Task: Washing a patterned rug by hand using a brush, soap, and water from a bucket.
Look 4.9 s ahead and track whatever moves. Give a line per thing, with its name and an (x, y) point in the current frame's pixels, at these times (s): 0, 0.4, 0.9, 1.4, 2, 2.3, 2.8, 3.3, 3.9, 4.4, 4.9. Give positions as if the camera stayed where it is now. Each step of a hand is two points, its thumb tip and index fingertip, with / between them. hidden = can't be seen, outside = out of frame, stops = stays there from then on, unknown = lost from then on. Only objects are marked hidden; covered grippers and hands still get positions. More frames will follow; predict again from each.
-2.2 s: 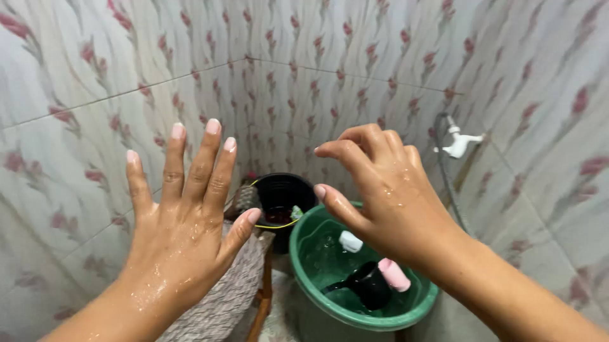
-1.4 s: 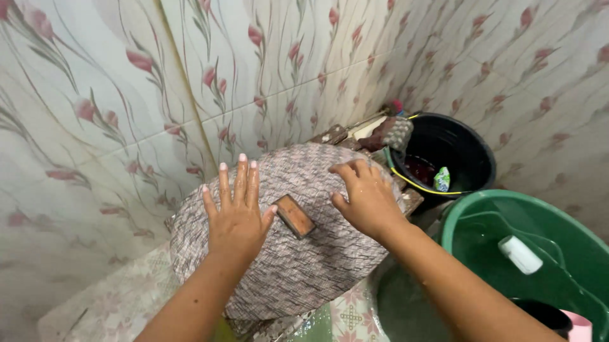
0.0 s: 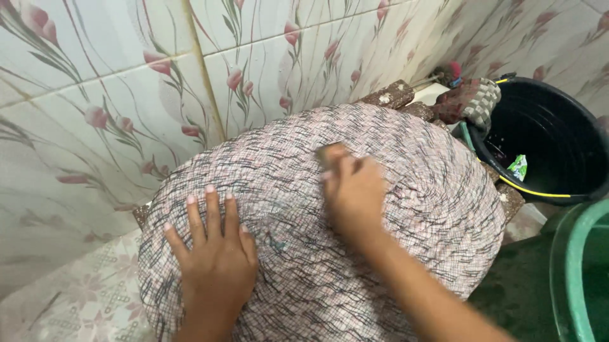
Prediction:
wooden scrub brush: (335, 161) (421, 162) (437, 161) (410, 124) (421, 122) (277, 207) (313, 228) (473, 196) (502, 222) stops
left hand: (244, 230)/(227, 196) (240, 230)/(226, 196) (239, 226)/(226, 193) (238, 231)/(222, 194) (240, 238)/(223, 203) (242, 236)/(226, 202) (246, 233)/(228, 197) (253, 238)/(238, 203) (593, 282)/(598, 226) (576, 306)/(592, 263) (580, 303)/(596, 265)
right hand: (326, 175)/(345, 162) (399, 168)/(417, 161) (428, 166)/(445, 158) (384, 135)/(397, 125) (399, 135)/(416, 122) (283, 232)/(287, 209) (305, 256)/(314, 230) (452, 206)/(473, 187) (606, 266)/outside (599, 324)/(607, 340) (583, 312)/(608, 329)

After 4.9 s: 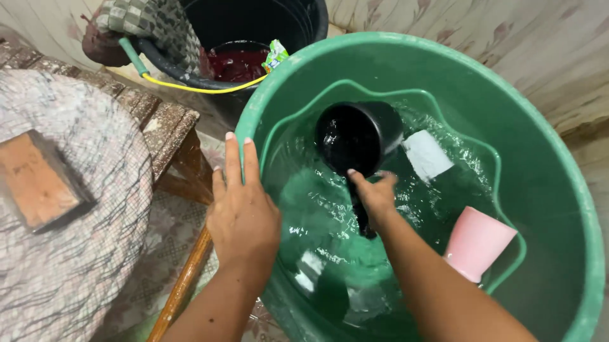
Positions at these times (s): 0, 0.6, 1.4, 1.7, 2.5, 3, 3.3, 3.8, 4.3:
oval patterned woven rug: (52, 219) (52, 219) (52, 219) (52, 219) (52, 219) (52, 219) (3, 276) outside outside
wooden scrub brush: (40, 181) (40, 181) (40, 181) (40, 181) (40, 181) (40, 181) (40, 181) (24, 172) outside
black plastic water dipper: (360, 138) (327, 199) outside outside (270, 126) (258, 252) (258, 252) hidden hidden
left hand: (257, 195)/(245, 143) (252, 197)/(234, 157) outside outside outside outside outside (64, 201)/(53, 144) outside
right hand: (358, 173)/(391, 173) (323, 220)/(316, 233) outside/(40, 190) outside/(63, 147) (293, 150)/(338, 126) (100, 159)/(125, 140) (111, 158)/(177, 108) (90, 164)/(78, 129) outside

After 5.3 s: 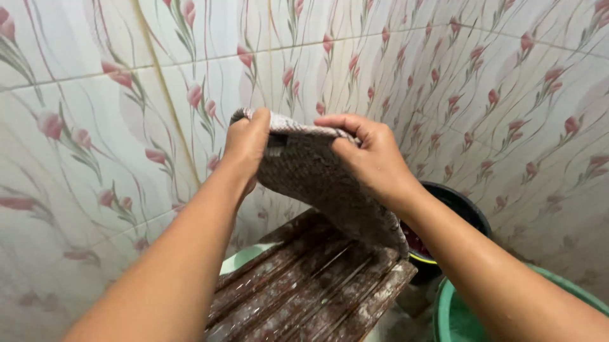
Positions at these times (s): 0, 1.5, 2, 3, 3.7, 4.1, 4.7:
oval patterned woven rug: (328, 181) (284, 302) (286, 304) (292, 297) stops
wooden scrub brush: (274, 144) (289, 277) (303, 283) (290, 276) (322, 264) (353, 271) (301, 310)
left hand: (264, 114)/(276, 131) (285, 283)/(282, 276) (298, 294)/(286, 283) (278, 315)/(270, 291) (272, 311)/(268, 289) (270, 315)/(264, 290) (270, 315)/(264, 293)
right hand: (336, 143)/(318, 127) (371, 268)/(403, 258) (375, 268)/(386, 264) (290, 278)/(295, 251) (322, 271)/(329, 254) (347, 271)/(354, 260) (298, 325)/(300, 303)

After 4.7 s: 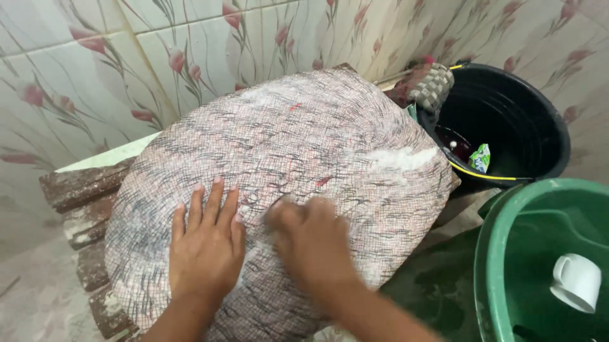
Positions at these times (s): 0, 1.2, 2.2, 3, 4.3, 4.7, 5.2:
wooden scrub brush: (282, 217) (353, 156) (356, 185) (349, 203) (306, 187) stops
black plastic water dipper: outside outside outside outside outside outside (587, 296)
left hand: (236, 218)/(231, 188) (234, 222)/(228, 189) (234, 223)/(229, 189) (266, 210)/(235, 182) (497, 269)/(493, 228) (480, 256)/(455, 233) (482, 253)/(457, 235)
right hand: (279, 234)/(284, 206) (345, 166)/(353, 151) (351, 195)/(360, 181) (342, 222)/(351, 195) (531, 317)/(525, 331) (550, 334)/outside (535, 309)/(574, 333)

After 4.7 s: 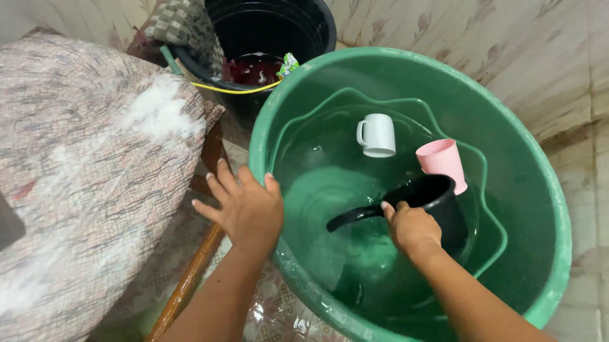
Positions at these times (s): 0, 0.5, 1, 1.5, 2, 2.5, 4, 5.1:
black plastic water dipper: (428, 211) (391, 157) (335, 202) (287, 77) hidden hidden (357, 207) hidden
left hand: (270, 177)/(241, 167) (266, 174)/(241, 168) (266, 170)/(243, 165) (111, 150)/(65, 101) outside outside (269, 180)/(250, 139) outside
right hand: (385, 205)/(400, 215) (378, 187)/(415, 189) (333, 219)/(332, 245) (314, 134)/(301, 164) (81, 46)/(116, 87) (27, 77)/(90, 74) (349, 228)/(347, 242) (84, 30)/(108, 62)

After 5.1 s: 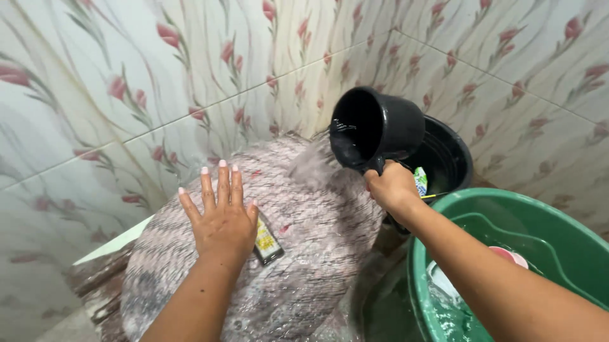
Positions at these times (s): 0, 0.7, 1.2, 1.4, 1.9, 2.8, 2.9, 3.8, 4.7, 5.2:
black plastic water dipper: (376, 128) (316, 165) (485, 233) (507, 293) (476, 331) (294, 170) (271, 170) (316, 153) (293, 163) (283, 165)
left hand: (254, 201)/(235, 167) (249, 238)/(232, 208) (343, 237)/(328, 202) (394, 249)/(376, 213) (417, 274)/(408, 241) (230, 242)/(213, 209) (214, 245)/(200, 216) (238, 271)/(217, 225) (157, 264)/(144, 243) (113, 264)/(99, 278)
right hand: (372, 173)/(373, 188) (345, 234)/(356, 226) (465, 260)/(480, 267) (490, 320)/(511, 329) outside (320, 219)/(333, 230) (296, 218)/(314, 229) (323, 199)/(343, 192) (259, 220)/(282, 212) (258, 223)/(279, 210)

